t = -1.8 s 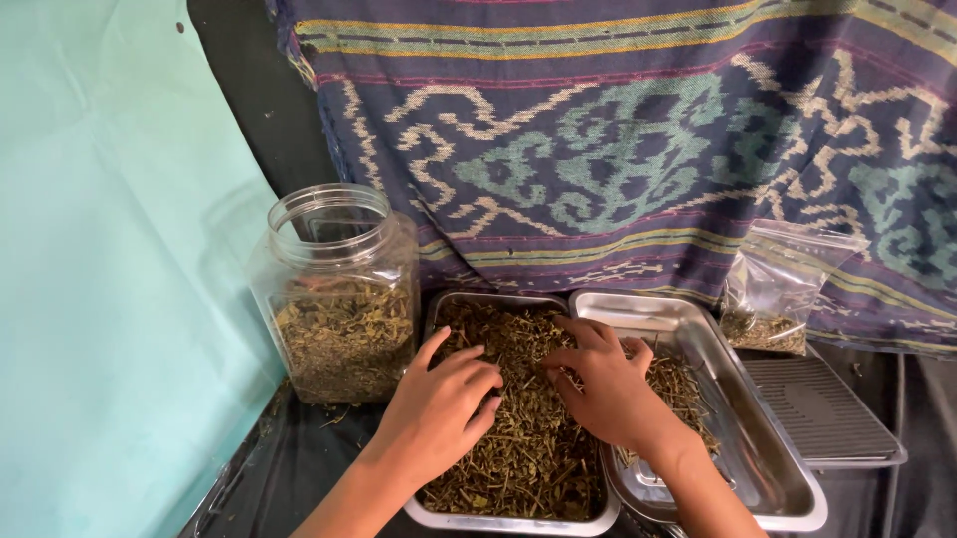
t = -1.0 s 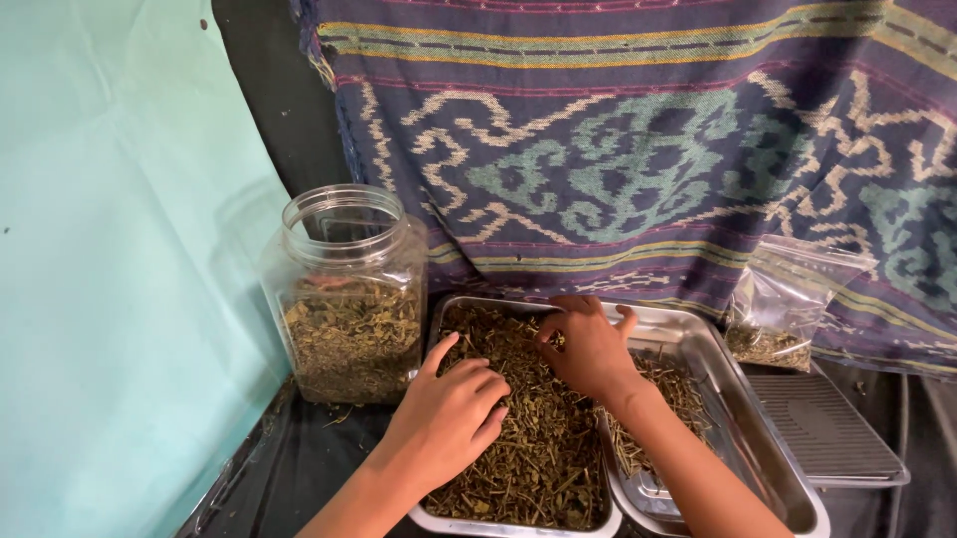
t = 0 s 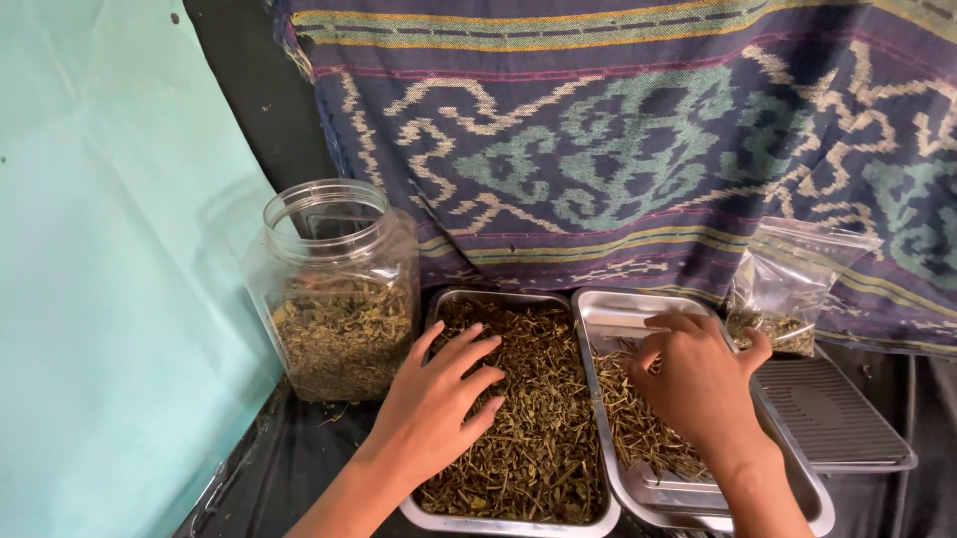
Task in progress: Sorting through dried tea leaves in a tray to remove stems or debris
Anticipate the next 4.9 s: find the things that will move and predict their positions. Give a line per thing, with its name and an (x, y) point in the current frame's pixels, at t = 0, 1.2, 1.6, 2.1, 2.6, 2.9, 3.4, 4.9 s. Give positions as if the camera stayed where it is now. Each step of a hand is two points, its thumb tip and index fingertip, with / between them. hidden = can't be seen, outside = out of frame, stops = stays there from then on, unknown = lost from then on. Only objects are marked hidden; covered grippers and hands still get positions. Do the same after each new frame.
left hand: (500, 398)/(502, 377) (500, 402)/(499, 392) (494, 394)/(493, 378) (488, 391)/(486, 380) (494, 382)/(499, 374) (525, 406)/(533, 384) (505, 373)/(507, 364) (465, 430)/(459, 399)
right hand: (635, 364)/(636, 374) (547, 400)/(546, 396) (535, 480)/(526, 468) (514, 470)/(502, 457) (521, 408)/(521, 414) (526, 396)/(526, 401) (535, 378)/(532, 379) (543, 366)/(541, 366)

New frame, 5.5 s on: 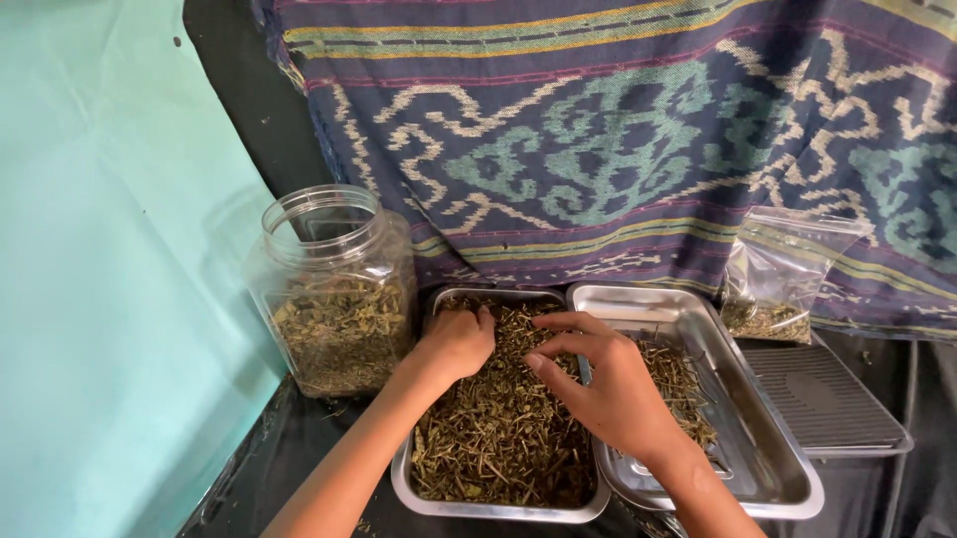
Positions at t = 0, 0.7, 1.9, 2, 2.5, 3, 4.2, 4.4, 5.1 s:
small yellow-green dried tea leaf: hidden hidden hidden hidden hidden hidden (464, 310) (371, 197) hidden
left hand: (489, 310)/(479, 351) (496, 368)/(512, 341) (475, 402)/(470, 386) (478, 397)/(469, 394) (484, 391)/(478, 390) (381, 256)/(377, 258) (453, 318)/(448, 303) (351, 204)/(345, 205) (507, 407)/(470, 371)
right hand: (530, 360)/(527, 358) (529, 366)/(526, 356) (502, 390)/(498, 370) (501, 392)/(497, 374) (501, 395)/(499, 390) (518, 371)/(513, 364) (519, 372)/(516, 369) (519, 371)/(518, 370) (523, 383)/(537, 368)

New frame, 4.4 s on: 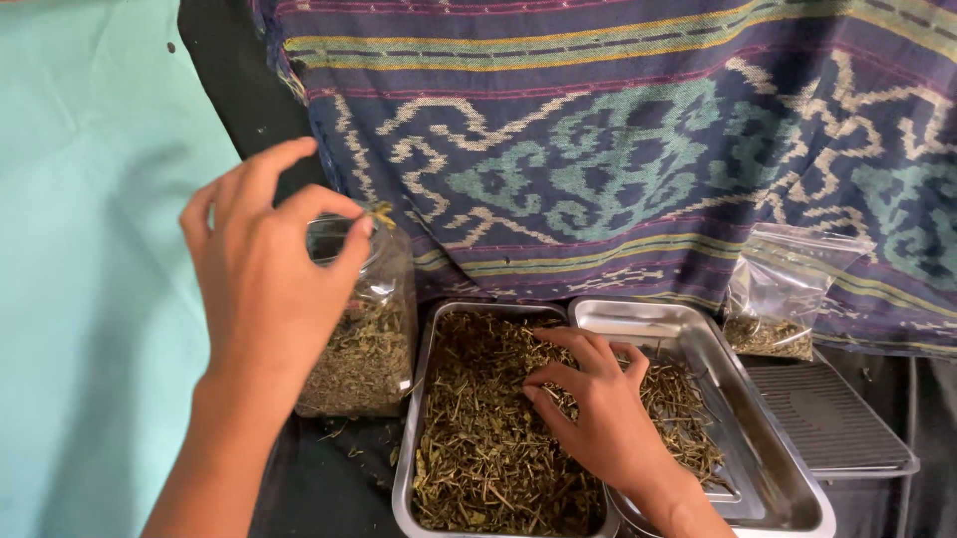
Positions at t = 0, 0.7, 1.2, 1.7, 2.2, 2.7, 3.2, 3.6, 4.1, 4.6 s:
left hand: (360, 221)/(353, 222) (514, 429)/(475, 390) (496, 401)/(489, 375) (511, 419)/(497, 377) (516, 418)/(511, 416) (506, 410)/(505, 400) (484, 404)/(482, 399) (487, 403)/(482, 408) stops
right hand: (528, 394)/(528, 393) (531, 404)/(545, 388) (538, 386)/(547, 388) (541, 425)/(541, 423) (523, 422)/(527, 422) (519, 424)/(514, 405) (632, 365)/(631, 360) (561, 418)/(551, 406) (578, 402)/(573, 390) (578, 390)/(583, 392)

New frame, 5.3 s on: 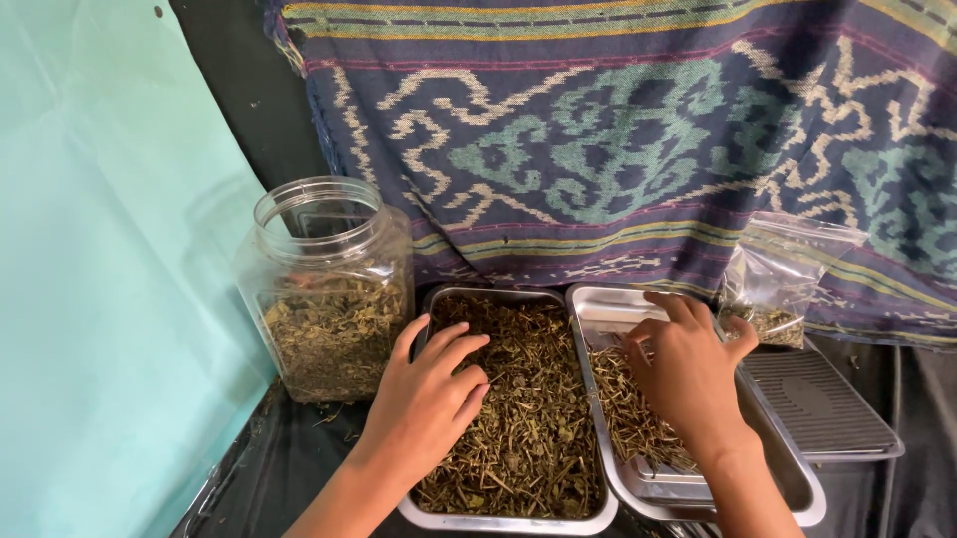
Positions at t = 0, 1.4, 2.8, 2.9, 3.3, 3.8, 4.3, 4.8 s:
left hand: (484, 387)/(481, 391) (488, 389)/(485, 382) (485, 386)/(480, 393) (488, 388)/(480, 398) (495, 389)/(495, 378) (489, 384)/(491, 383) (487, 382)/(487, 379) (492, 384)/(494, 374)
right hand: (630, 353)/(628, 350) (523, 407)/(512, 389) (537, 387)/(543, 368) (524, 401)/(535, 379) (535, 371)/(530, 362) (562, 352)/(572, 348) (514, 411)/(509, 382) (522, 391)/(519, 391)

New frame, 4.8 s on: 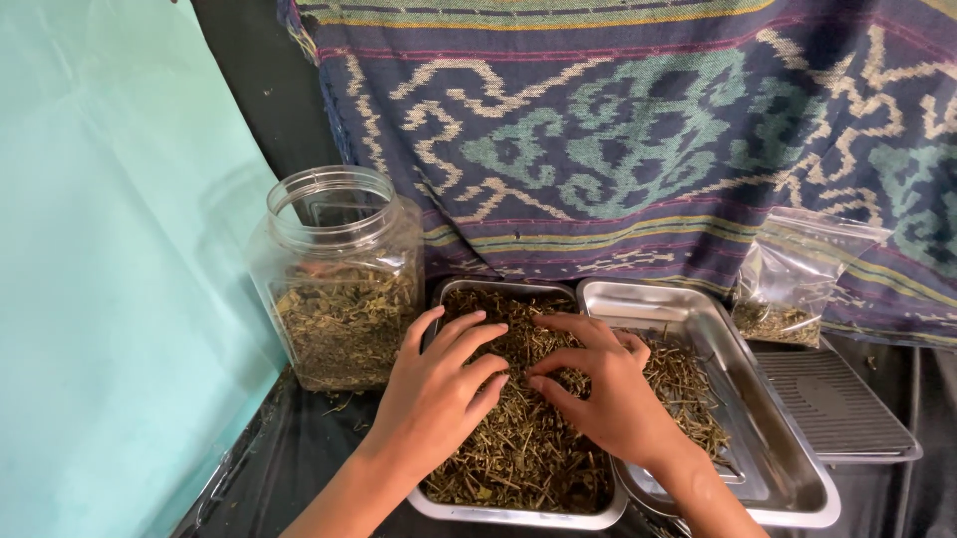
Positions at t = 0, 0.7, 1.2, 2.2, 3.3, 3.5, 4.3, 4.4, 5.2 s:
left hand: (503, 377)/(505, 367) (500, 379)/(503, 380) (500, 375)/(502, 370) (502, 403)/(498, 390) (497, 382)/(491, 384) stops
right hand: (532, 384)/(529, 384) (613, 344)/(615, 340) (517, 418)/(520, 414) (539, 403)/(545, 401) (539, 411)/(535, 400) (535, 406)/(541, 396) (545, 397)/(548, 394) (565, 380)/(565, 375) (595, 426)/(588, 438)

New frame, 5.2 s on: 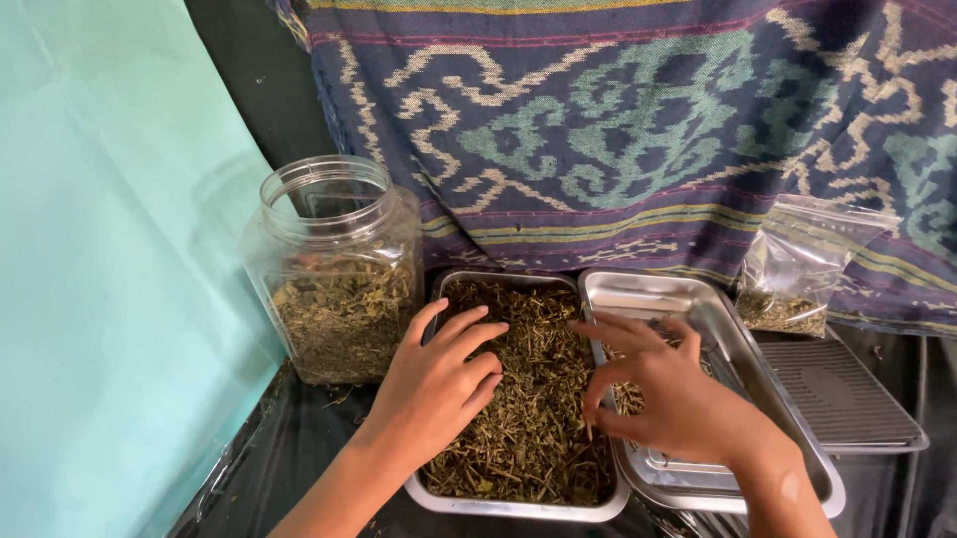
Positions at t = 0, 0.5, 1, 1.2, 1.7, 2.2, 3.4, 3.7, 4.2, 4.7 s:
right hand: (597, 420)/(590, 432) (596, 426)/(615, 439) (595, 441)/(604, 461) (591, 438)/(565, 440) (575, 419)/(575, 385) (547, 459)/(558, 436) (549, 404)/(549, 404) (580, 369)/(580, 371) (584, 363)/(578, 339) (557, 374)/(554, 370)

